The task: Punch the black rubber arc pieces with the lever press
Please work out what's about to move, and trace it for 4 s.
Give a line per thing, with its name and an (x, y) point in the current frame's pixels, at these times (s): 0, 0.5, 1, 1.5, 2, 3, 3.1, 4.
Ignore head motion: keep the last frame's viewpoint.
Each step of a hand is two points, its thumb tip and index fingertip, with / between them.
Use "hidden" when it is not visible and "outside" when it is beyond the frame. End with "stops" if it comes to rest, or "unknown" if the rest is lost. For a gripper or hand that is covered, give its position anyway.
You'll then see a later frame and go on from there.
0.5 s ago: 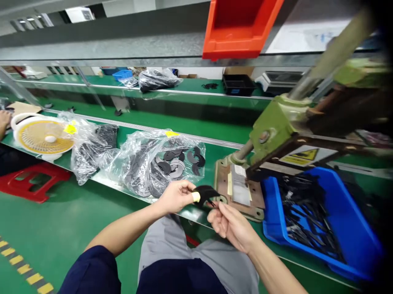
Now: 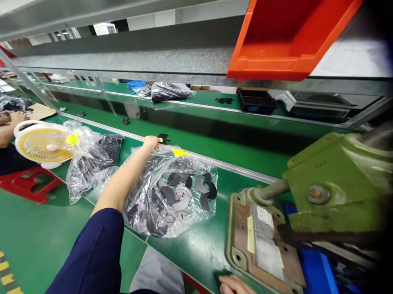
black rubber arc assembly: (163, 139) (154, 134) stops
black rubber arc piece: hidden hidden (205, 190) (241, 244) outside (213, 238) (222, 247) (221, 240)
left hand: (162, 137)/(159, 137) (173, 144)/(174, 139) (202, 189)/(203, 190) (234, 242)/(247, 240) (259, 291)/(251, 267) (214, 238)/(217, 232) (223, 246)/(227, 240) outside

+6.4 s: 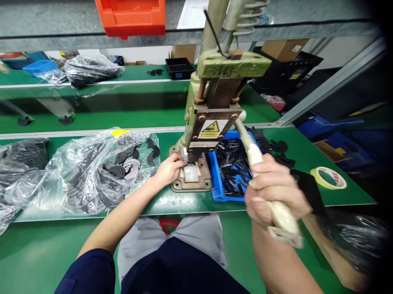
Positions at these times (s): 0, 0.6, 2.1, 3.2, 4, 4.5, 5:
tape-wrapped press lever: (258, 163) (253, 163) (245, 162) (250, 160) (250, 159) (250, 160) (252, 163)
black rubber arc piece: hidden (151, 177) (181, 165) stops
black rubber arc piece: hidden hidden hidden (133, 156) (128, 167) (151, 171) (170, 171)
left hand: (178, 166)/(188, 165) (154, 181)/(151, 179) (185, 164)/(178, 162) (132, 166)/(138, 160) (135, 161)/(129, 159) (148, 179)/(150, 173) (171, 172)/(169, 168)
right hand: (255, 195)/(259, 194) (273, 236)/(262, 201) (270, 218)/(268, 205) (270, 234)/(262, 203) (256, 210)/(263, 201) unknown

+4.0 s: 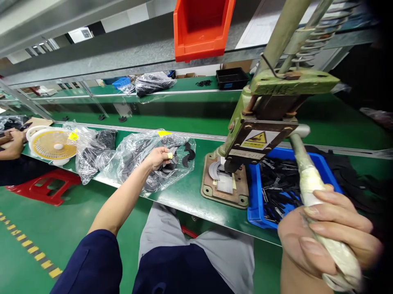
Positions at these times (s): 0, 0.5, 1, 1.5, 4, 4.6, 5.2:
tape-wrapped press lever: (311, 184) (309, 184) (307, 184) (328, 187) (321, 134) stops
black rubber arc piece: (213, 170) (213, 170) (213, 170) hidden (207, 166) (201, 209) (199, 222)
thin black strip: (224, 173) hidden hidden hidden (218, 173) (210, 217) (200, 215)
black rubber arc piece: (168, 160) (184, 170) (204, 172) (221, 174) (209, 176) (200, 210) (197, 224)
left hand: (175, 157)/(170, 154) (182, 175)/(184, 170) (205, 173)/(204, 170) (222, 171)/(217, 167) (215, 176)/(209, 171) (197, 207)/(203, 210) (188, 222)/(194, 226)

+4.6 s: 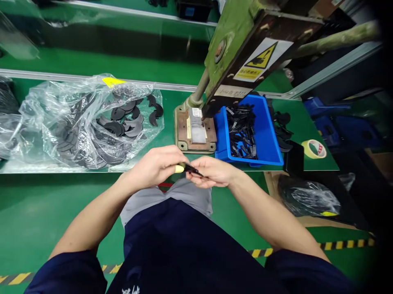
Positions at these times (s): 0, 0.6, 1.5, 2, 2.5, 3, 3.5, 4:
black rubber arc piece: (187, 167) (191, 181) (116, 102) (60, 58) (33, 39) stops
thin black strip: (195, 171) (185, 173) (137, 109) (77, 72) hidden hidden hidden hidden
black rubber arc piece: (189, 169) (193, 185) (110, 104) (62, 62) (33, 40) stops
thin black strip: hidden hidden hidden hidden hidden hidden (243, 138) (206, 184)
left hand: (182, 166)/(188, 168) (177, 186)/(183, 187) (123, 118)/(120, 116) (67, 73)/(59, 67) (81, 68)/(76, 64) (138, 125)/(136, 123) (154, 159)/(149, 156) (200, 187)/(205, 185)
right hand: (191, 172)/(190, 179) (193, 177)/(184, 170) (185, 167)/(179, 161) unknown

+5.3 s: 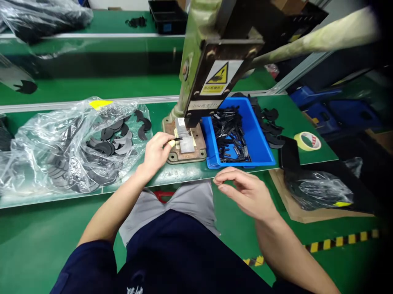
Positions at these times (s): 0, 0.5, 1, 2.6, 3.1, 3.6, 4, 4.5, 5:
tape-wrapped press lever: (319, 41) (319, 41) (260, 127) hidden hidden (252, 132) (251, 132) (255, 132) (256, 131)
thin black strip: (177, 139) (185, 134) stops
left hand: (172, 142)/(175, 142) (175, 137)/(182, 135) (173, 140)/(182, 136) (182, 132)/(175, 126) (185, 134)/(173, 131) (179, 136)/(173, 131) (175, 137)/(174, 132) (142, 121)/(142, 120) (141, 117)/(137, 110)

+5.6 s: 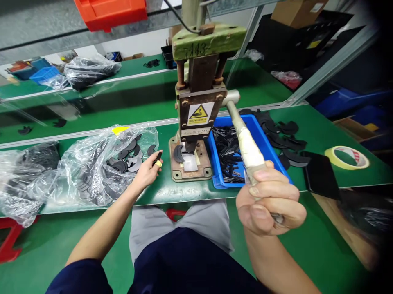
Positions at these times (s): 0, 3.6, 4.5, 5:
tape-wrapped press lever: (251, 152) (250, 152) (372, 58) (331, 68)
thin black strip: (188, 153) hidden (182, 159) (181, 192)
black rubber arc piece: (177, 154) hidden (172, 158) (173, 183)
black rubber arc piece: (157, 159) (182, 158) (177, 168) (174, 188)
left hand: (163, 164)/(162, 152) (187, 148)/(185, 142) (179, 164)/(171, 161) (173, 196)/(173, 183)

